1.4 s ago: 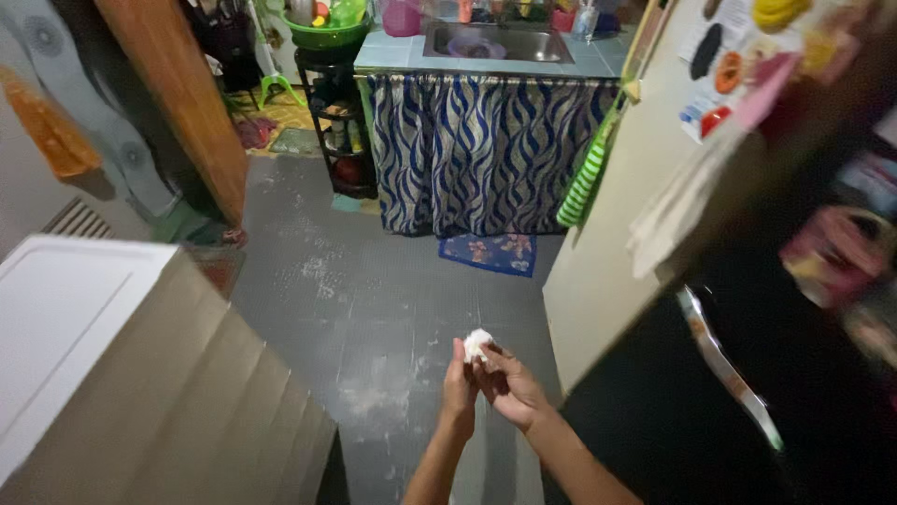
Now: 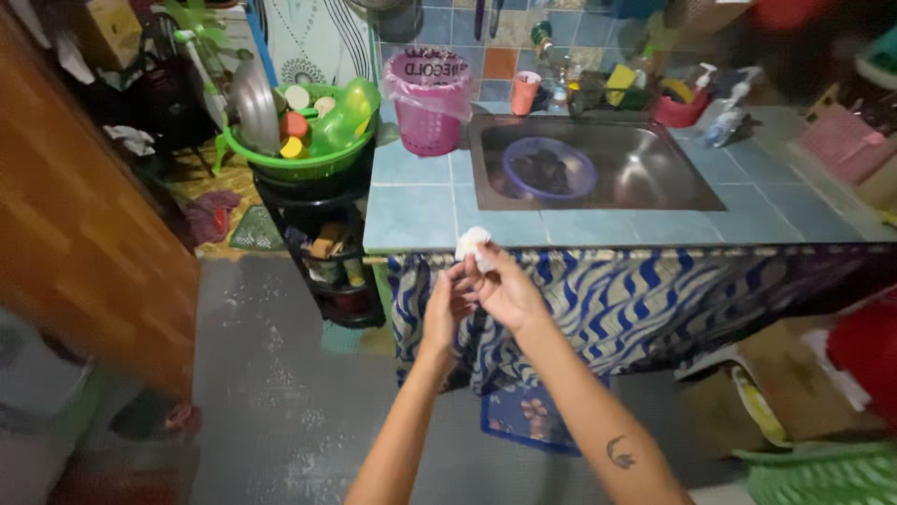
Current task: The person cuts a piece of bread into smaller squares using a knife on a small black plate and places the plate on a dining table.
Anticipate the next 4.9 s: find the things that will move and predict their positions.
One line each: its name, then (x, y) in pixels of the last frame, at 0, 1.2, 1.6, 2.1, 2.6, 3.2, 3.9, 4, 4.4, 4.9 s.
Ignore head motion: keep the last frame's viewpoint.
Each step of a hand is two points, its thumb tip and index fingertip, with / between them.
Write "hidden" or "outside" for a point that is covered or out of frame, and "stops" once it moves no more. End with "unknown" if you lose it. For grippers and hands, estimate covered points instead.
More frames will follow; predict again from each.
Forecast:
left hand: (441, 273)/(468, 265) (437, 293)/(462, 283) (615, 429)/(651, 420) outside outside unknown
right hand: (483, 254)/(480, 242) (588, 331)/(574, 303) outside/(716, 493) outside outside unknown

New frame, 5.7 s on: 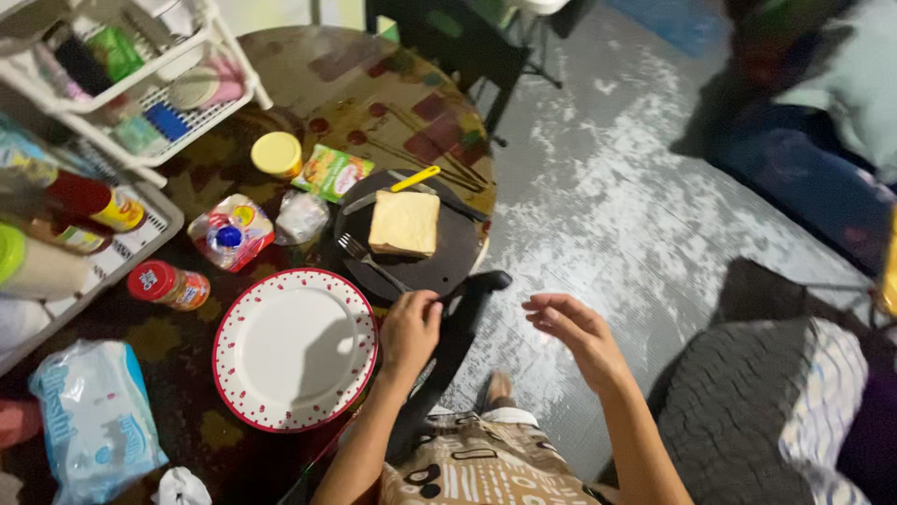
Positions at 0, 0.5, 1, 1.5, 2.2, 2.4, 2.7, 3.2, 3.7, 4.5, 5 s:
metal fork: (373, 264) (362, 269) (360, 271) (349, 272) (347, 262) (343, 258) (333, 265) (352, 251) (347, 251) (365, 257) (341, 287)
black-handled knife: (457, 206) (457, 206) (424, 190) (439, 212) (465, 211) (455, 216) (431, 222) (404, 221) (403, 227) (389, 208) (393, 210)
left hand: (439, 306)/(434, 298) (390, 284)/(366, 286) (376, 288)/(365, 295) (367, 288)/(360, 298) (365, 278)/(358, 285) (359, 278)/(353, 282) (336, 281)/(333, 281) (336, 298)/(347, 258) (339, 296)/(345, 261) (375, 302)/(365, 266) (365, 312)/(343, 300)
right hand: (549, 313)/(534, 303) (469, 238)/(458, 217) (456, 225)/(444, 202) (472, 233)/(466, 216) (491, 246)/(491, 224) (479, 253)/(482, 234) (458, 263)/(461, 239) (439, 264)/(431, 239) (447, 266)/(442, 243) (441, 228)/(412, 211) (444, 224)/(417, 210)

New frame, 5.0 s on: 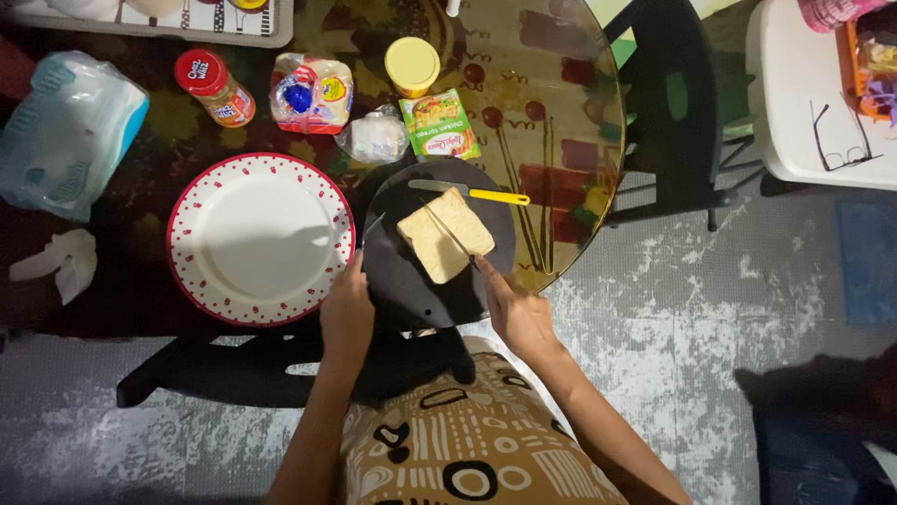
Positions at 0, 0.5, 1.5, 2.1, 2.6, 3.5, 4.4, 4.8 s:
metal fork: (364, 241) (376, 234) (383, 243) (390, 246) (392, 246) (388, 266) stops
black-handled knife: (458, 243) (460, 246) (457, 248) (464, 252) (464, 250) (548, 220) (616, 247) (591, 299)
gold metal tongs: (530, 199) (530, 199) (530, 199) (530, 199) (530, 199) (530, 199) (579, 195) (506, 252)
left hand: (363, 277)/(357, 251) (377, 263)/(371, 241) (387, 266)/(379, 254) (401, 272)/(386, 252) (402, 273)/(387, 252) (452, 313)/(453, 304) (540, 298)/(540, 276) (507, 305)/(522, 279)
right hand: (490, 288)/(483, 255) (490, 292)/(483, 261) (484, 294)/(478, 260) (486, 295)/(483, 263) (491, 295)/(486, 261) (540, 246)/(548, 246) (570, 258)/(583, 255) (513, 333)/(550, 343)

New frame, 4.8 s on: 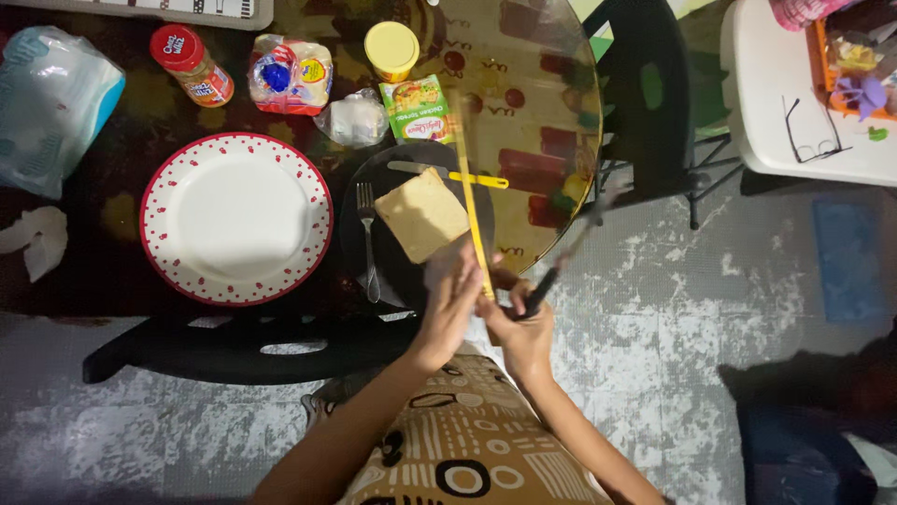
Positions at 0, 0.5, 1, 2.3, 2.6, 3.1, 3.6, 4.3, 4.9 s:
black-handled knife: (558, 267) (495, 241) (456, 223) (428, 212) (430, 211) (447, 207) (463, 218) (454, 214) (432, 215)
gold metal tongs: (472, 210) (324, 220) (347, 280) (346, 260) (347, 263) (283, 240) (241, 206) (240, 202) (230, 217)
left hand: (475, 268)/(492, 246) (320, 298)/(294, 258) (310, 345)/(298, 276) (306, 314)/(311, 248) (305, 315)/(309, 252) (278, 290)/(241, 240) (263, 249)/(213, 227) (269, 243)/(210, 225) (405, 265)/(357, 224)
right hand: (482, 300)/(517, 310) (483, 283)/(486, 314) (481, 262)/(491, 253) (456, 249)/(452, 219) (455, 251)/(454, 216) (470, 245)/(469, 220) (481, 252)/(484, 233) (476, 252)/(475, 230) (454, 253)/(455, 228)

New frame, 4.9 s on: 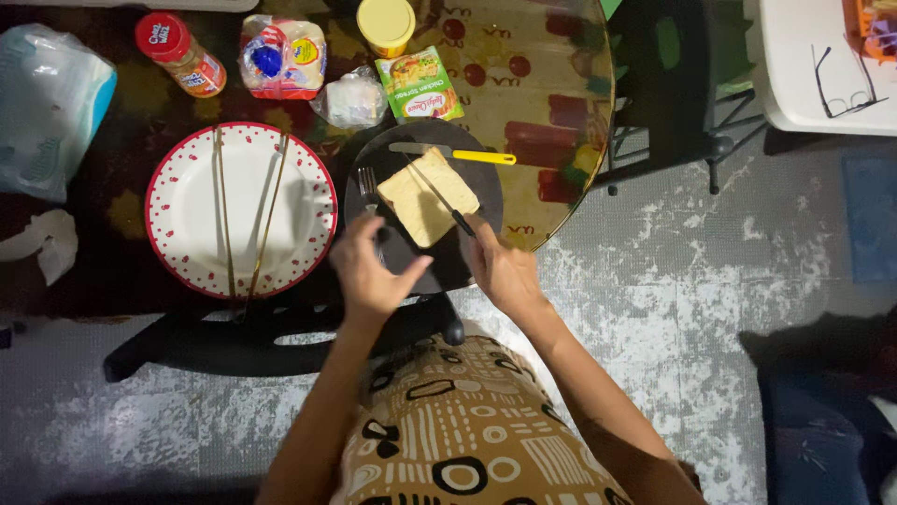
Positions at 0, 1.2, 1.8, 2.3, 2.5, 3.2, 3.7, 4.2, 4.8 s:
left hand: (422, 258)/(371, 220) (435, 248)/(410, 227) (434, 247)/(411, 231) (436, 247)/(409, 234) (435, 246)/(408, 233) (436, 247)/(409, 228) stops
right hand: (472, 242)/(471, 217) (473, 241)/(470, 211) (458, 238)/(458, 206) (449, 226)/(450, 200) (454, 235)/(459, 208) (450, 233)/(458, 204) (441, 228)/(451, 202) (461, 222)/(456, 204) (463, 221)/(460, 205)

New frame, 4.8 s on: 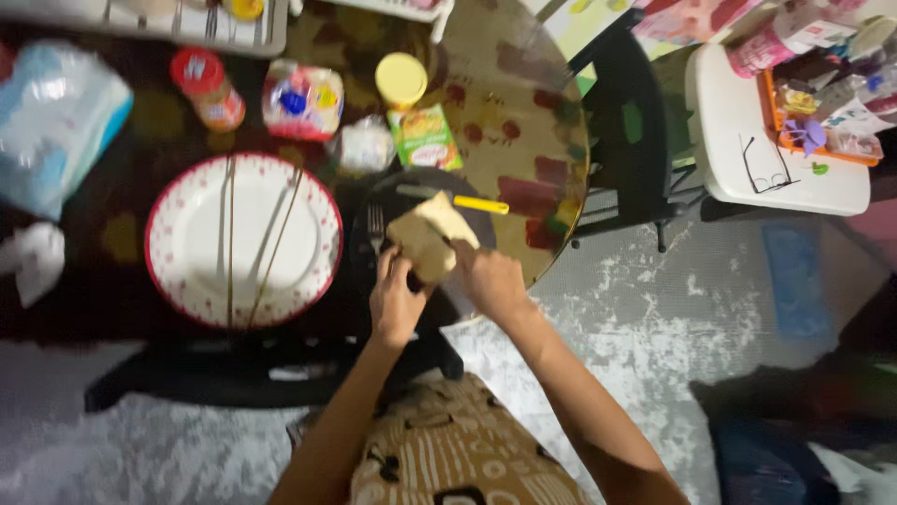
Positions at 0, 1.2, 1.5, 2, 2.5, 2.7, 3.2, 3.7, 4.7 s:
right hand: (460, 258)/(457, 243) (452, 281)/(464, 254) stops

